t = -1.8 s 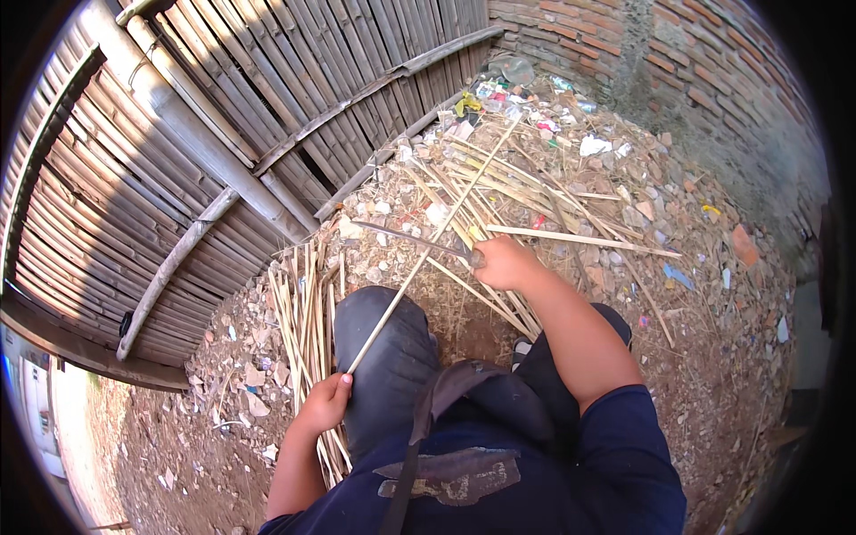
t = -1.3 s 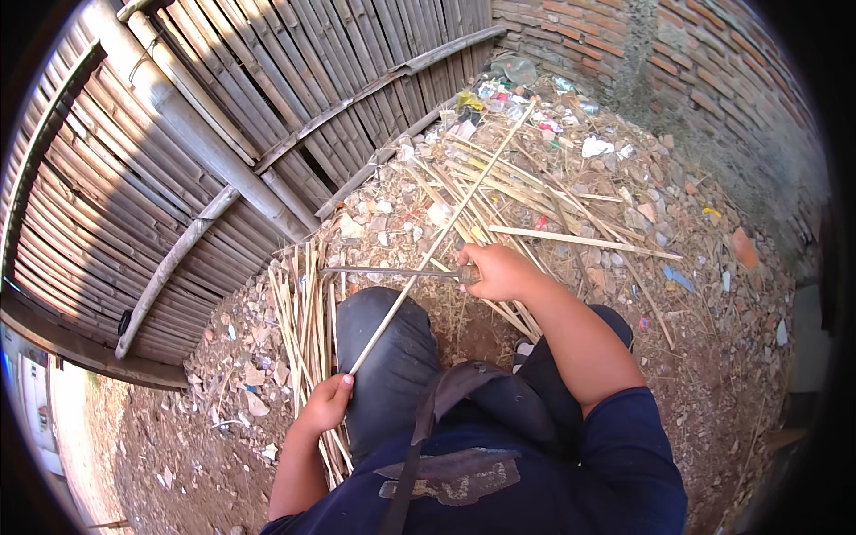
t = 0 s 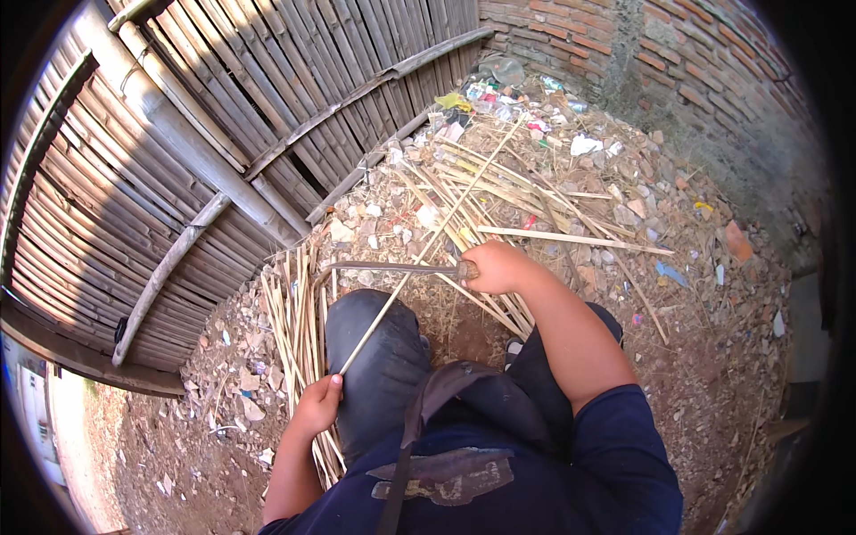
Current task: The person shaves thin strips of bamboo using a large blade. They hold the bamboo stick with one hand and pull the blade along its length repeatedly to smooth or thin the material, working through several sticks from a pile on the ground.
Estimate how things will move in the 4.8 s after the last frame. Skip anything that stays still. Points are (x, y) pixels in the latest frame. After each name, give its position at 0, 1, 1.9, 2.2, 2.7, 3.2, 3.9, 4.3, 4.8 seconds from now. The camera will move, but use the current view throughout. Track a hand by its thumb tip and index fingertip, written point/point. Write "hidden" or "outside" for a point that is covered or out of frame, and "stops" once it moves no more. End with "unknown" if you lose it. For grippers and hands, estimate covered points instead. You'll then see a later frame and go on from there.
large machete blade: (405, 267) (391, 278) (391, 290) (391, 286) (408, 254) (432, 236) (416, 225) (398, 258) (395, 255)
thin bamboo strip: (416, 262) (401, 268) (419, 268) (414, 279) (414, 277) (410, 287) (404, 276) stops
left hand: (338, 377)/(339, 397) (336, 376)/(336, 395) (335, 396)/(336, 414) (335, 405)/(338, 420) (338, 397)/(334, 412) (331, 396)/(326, 411) (327, 407)/(325, 422) stops
right hand: (467, 287)/(469, 270) (457, 291)/(455, 275) (466, 294)/(456, 278) (466, 295)/(456, 283) (476, 282)/(472, 272) (489, 265)/(488, 256) (465, 267)/(471, 253) (442, 289)/(462, 273) (453, 274)/(465, 261)

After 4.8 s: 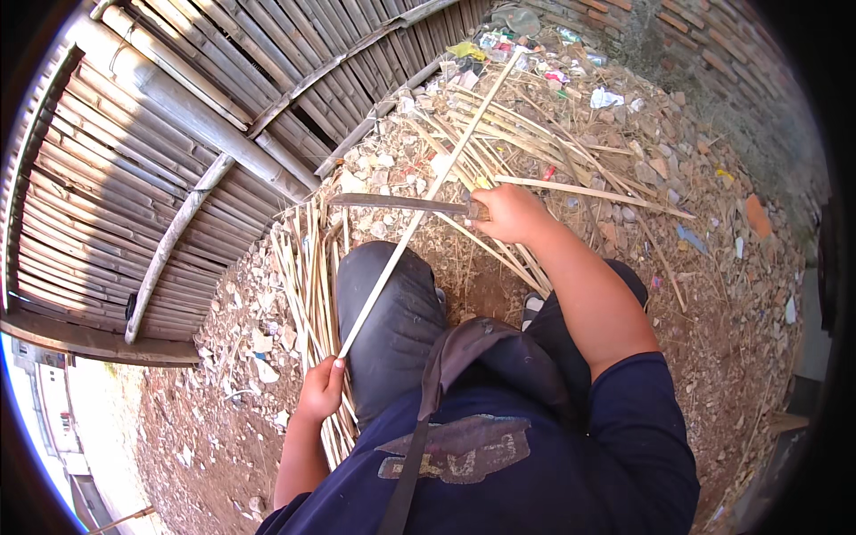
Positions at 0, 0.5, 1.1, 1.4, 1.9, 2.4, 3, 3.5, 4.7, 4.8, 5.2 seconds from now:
large machete blade: (408, 203) (397, 215) (396, 243) (406, 216) (446, 164) (518, 107) (517, 103) (583, 126) (607, 263) (602, 259) (587, 250)
thin bamboo strip: (415, 221) (408, 222) (412, 235) (413, 232) (421, 225) (317, 262) hidden hidden hidden hidden hidden
left hand: (339, 361)/(338, 379) (343, 352)/(339, 365) (348, 354)/(341, 369) (349, 352)/(343, 364) (345, 350)/(339, 360) (303, 381)/(304, 392) (347, 416)/(328, 410) (347, 398)/(326, 390) (331, 409)/(318, 404) (328, 416)/(315, 411) (322, 429)/(311, 426)
right hand: (471, 224)/(483, 210) (474, 234)/(468, 219) (475, 250)/(469, 235) (474, 235)/(479, 223) (503, 200)/(508, 187) (544, 169)/(555, 157) (536, 165)/(552, 162) (603, 191)/(618, 181) (609, 305)/(618, 304) (602, 296)/(611, 293) (594, 297)/(599, 290)

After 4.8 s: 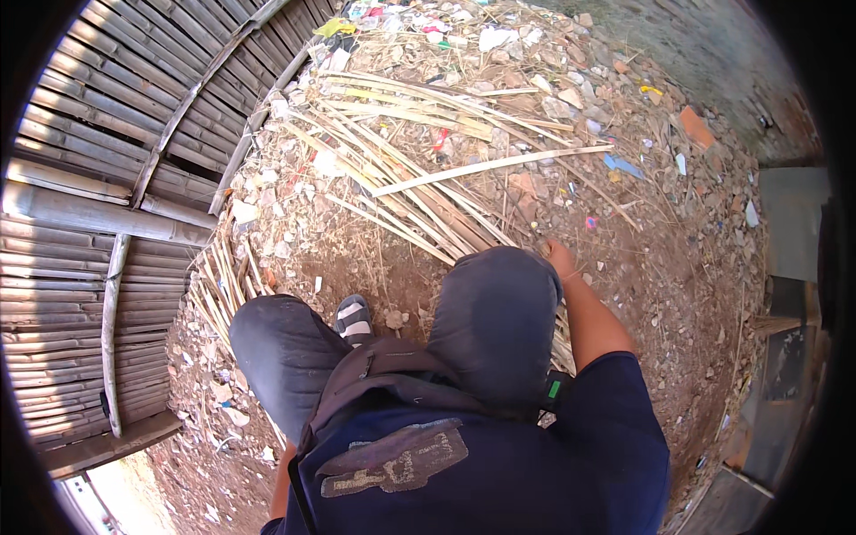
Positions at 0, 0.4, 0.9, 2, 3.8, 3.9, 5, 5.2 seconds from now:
large machete blade: (524, 217) (506, 208) (509, 205) (570, 143) (288, 247) (282, 236) (285, 226) (279, 232)
thin bamboo strip: hidden (441, 186) (448, 184) (372, 199) (319, 274) (320, 273) (307, 283) (303, 286)
left hand: (300, 444)/(289, 441) (299, 459)/(290, 457) (301, 454)/(293, 453) (220, 335)/(194, 324) (282, 399)/(280, 411) stops
right hand: (533, 257)/(543, 250) (526, 257)/(530, 247) (526, 254)/(532, 242) (611, 240)/(611, 213) (361, 257)/(361, 239) (362, 251)/(362, 233) (359, 240)/(357, 222) (346, 248)/(350, 219)

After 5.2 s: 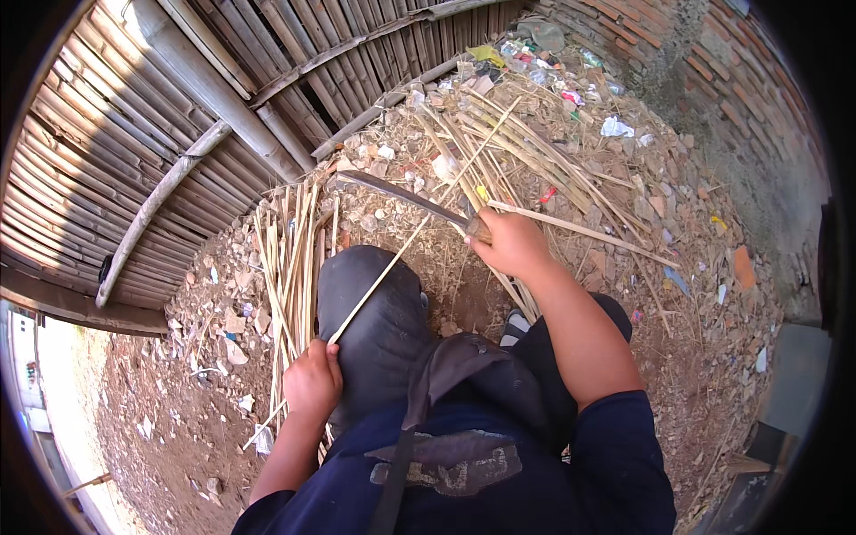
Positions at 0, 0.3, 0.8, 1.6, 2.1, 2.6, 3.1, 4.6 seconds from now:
large machete blade: (417, 201) (422, 210) (426, 195) (426, 205) (444, 182) (440, 192) (421, 206) (413, 223)
thin bamboo strip: (395, 261) (404, 261) (401, 262) (407, 266) (407, 267) (411, 266) (405, 268) (413, 261)
right hand: (473, 242)/(484, 221) (487, 243)/(493, 224) (481, 242)/(483, 224) (488, 252)/(490, 231) (493, 235)/(495, 222) (490, 242)/(496, 224) (484, 252)/(487, 239) (483, 253)/(487, 239)

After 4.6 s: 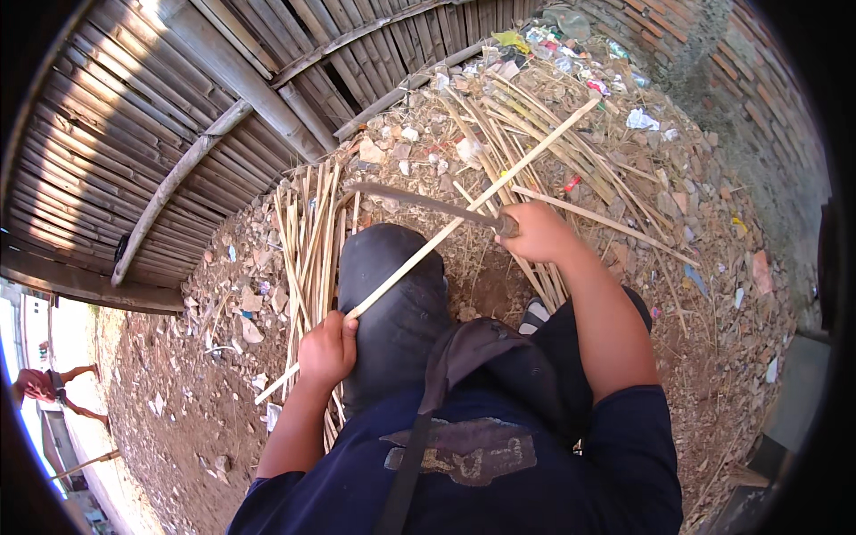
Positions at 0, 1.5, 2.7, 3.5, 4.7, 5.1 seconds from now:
large machete blade: (435, 205) (530, 170) (441, 192) (462, 166) (440, 189) (425, 214)
right hand: (504, 238)/(509, 224) (530, 208)/(537, 202) (511, 231)/(516, 222) (514, 219)/(517, 212) (509, 233)/(513, 221) (502, 241)/(505, 229)

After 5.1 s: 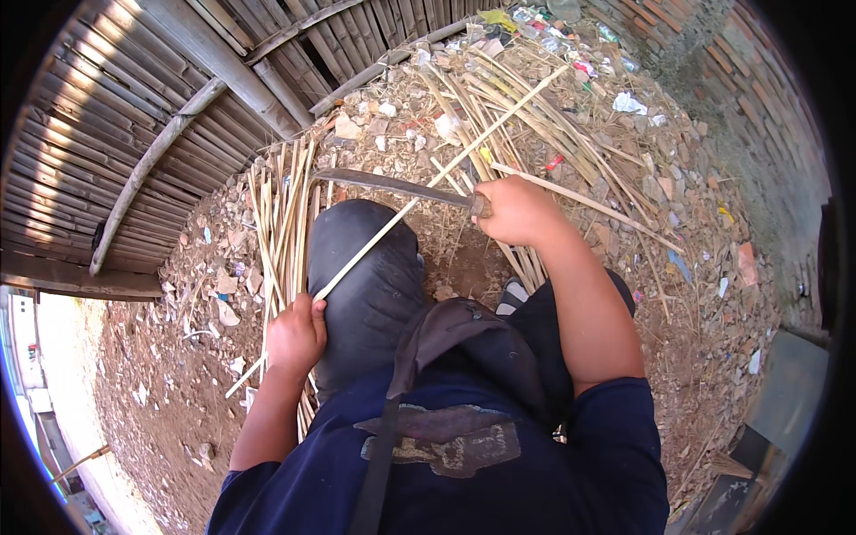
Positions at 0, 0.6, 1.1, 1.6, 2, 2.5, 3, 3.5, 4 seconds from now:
large machete blade: (404, 187) (403, 187) (390, 207) (397, 199) (458, 137) (433, 163) stops
thin bamboo strip: (395, 219) (398, 220) (397, 222) (397, 224) (395, 224) (383, 245) stops
left hand: (320, 301)/(307, 311) (322, 299)/(311, 307) (322, 299)/(310, 307) (322, 298)/(311, 308) (320, 294)/(307, 305) (300, 325)/(289, 336) (300, 325)/(290, 335) (294, 332)/(284, 341) (291, 334)/(283, 341)
right hand: (484, 219)/(488, 206) (486, 217)/(490, 209) (480, 224)/(480, 213) (483, 219)/(485, 212) (503, 196)/(511, 188) (494, 209)/(499, 199) stops

